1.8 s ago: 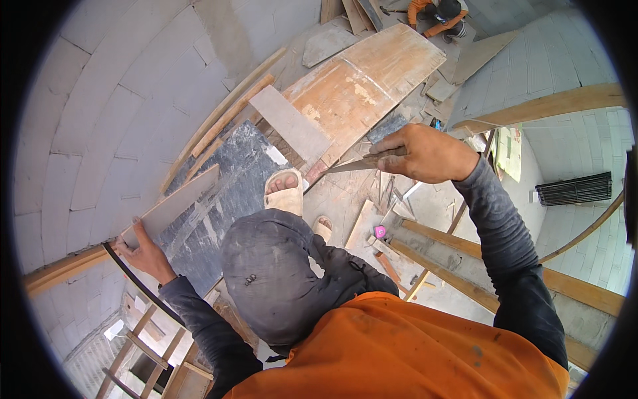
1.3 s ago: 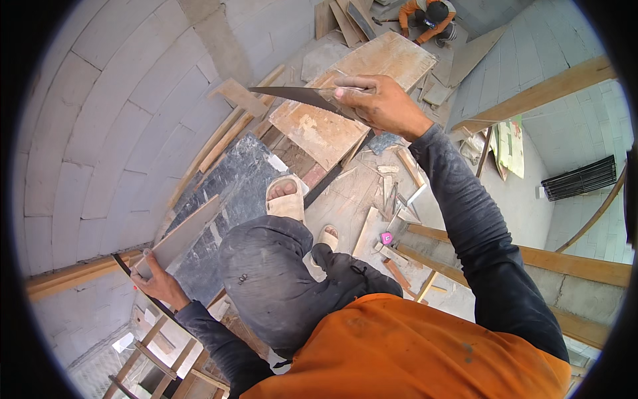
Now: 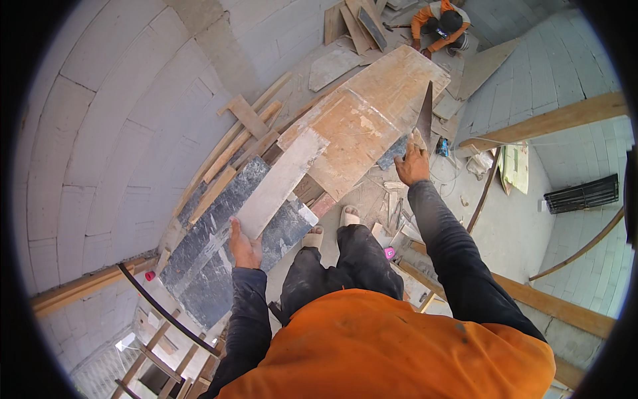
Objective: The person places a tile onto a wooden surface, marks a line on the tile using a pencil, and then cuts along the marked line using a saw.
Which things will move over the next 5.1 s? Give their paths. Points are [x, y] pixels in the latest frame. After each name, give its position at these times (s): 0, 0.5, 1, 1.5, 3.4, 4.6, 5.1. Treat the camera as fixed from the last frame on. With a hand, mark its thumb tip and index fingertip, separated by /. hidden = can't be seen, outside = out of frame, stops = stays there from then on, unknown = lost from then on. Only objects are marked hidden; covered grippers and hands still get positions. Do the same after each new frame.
hand saw: [425, 120] [390, 97] [369, 104] stops
long pale rectangular tile strip: [281, 183] [285, 181] [315, 169] [302, 179] [294, 183] stops
left hand: [231, 219]/[237, 213] [270, 231]/[275, 224] [322, 223]/[325, 216] [330, 220]/[334, 218] [323, 221]/[330, 224] [318, 219]/[314, 205] [313, 219]/[310, 203]
right hand: [397, 158]/[411, 135] [379, 140]/[380, 121] [315, 133]/[316, 125] [281, 146]/[280, 143] [305, 185]/[306, 177] [324, 208]/[329, 199] [350, 219]/[355, 215]

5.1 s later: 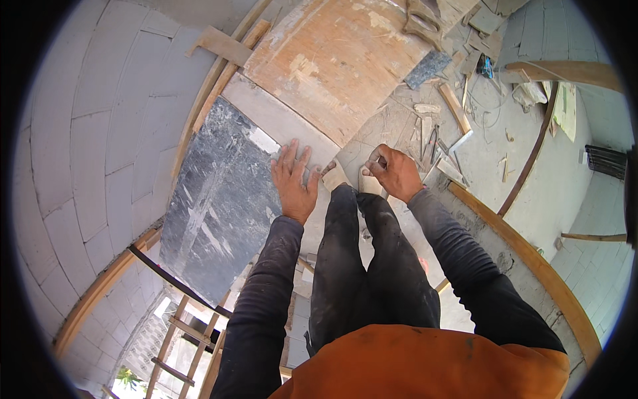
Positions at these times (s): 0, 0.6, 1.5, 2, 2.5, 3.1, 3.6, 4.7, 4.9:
left hand: [316, 171]/[309, 148] [314, 168]/[305, 146] [299, 164]/[293, 139] [306, 165]/[286, 142] [305, 160]/[289, 139] [330, 167]/[313, 152] [303, 162]/[296, 142] [303, 162]/[296, 143] [313, 162]/[304, 142]
right hand: [372, 166]/[378, 160] [328, 153]/[341, 152] [359, 216]/[363, 212] [381, 251]/[380, 252] [369, 241]/[368, 242] [396, 226]/[399, 228] [390, 221]/[393, 222] stops

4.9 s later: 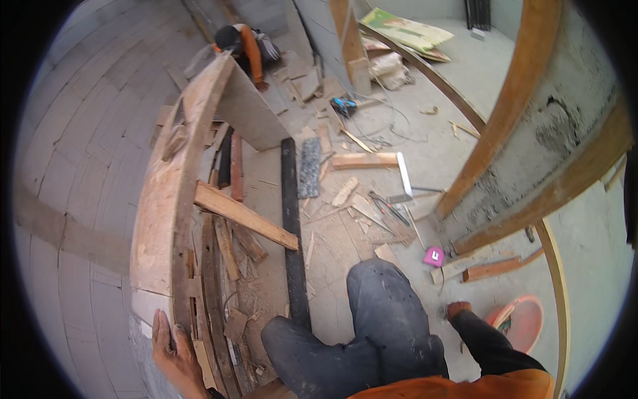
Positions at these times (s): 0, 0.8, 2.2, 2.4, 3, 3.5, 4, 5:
small metal nails: hidden [319, 265] [168, 294] [166, 293] [187, 341] hidden hidden hidden
left hand: [173, 333]/[159, 319] [174, 330]/[165, 318] [174, 336]/[166, 327] [181, 328]/[176, 324] [190, 352]/[180, 349] [184, 351]/[178, 352] outside [177, 337]/[169, 323]
right hand: [446, 315]/[449, 312] [322, 277]/[326, 285] [177, 306]/[180, 298] [179, 307]/[177, 300] [186, 313]/[179, 307] [188, 310]/[184, 306] [192, 308]/[190, 305] [259, 283]/[263, 280]

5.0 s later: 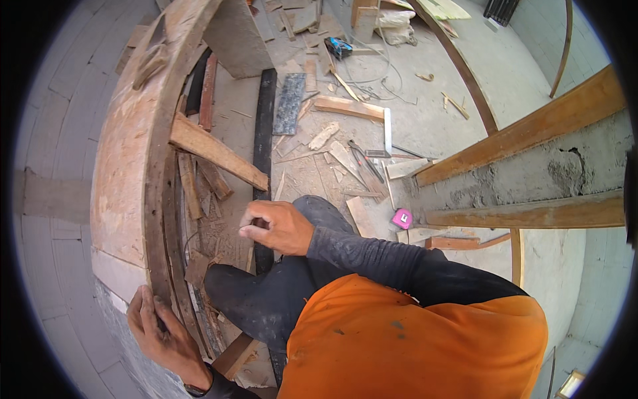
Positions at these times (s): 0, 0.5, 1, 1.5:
left hand: [155, 305]/[144, 288] [168, 303]/[152, 287] [183, 300]/[163, 283] [171, 280]/[155, 255]
right hand: [245, 233]/[249, 227] [403, 240]/[402, 235] [424, 267]/[421, 269] [164, 259]/[162, 238]

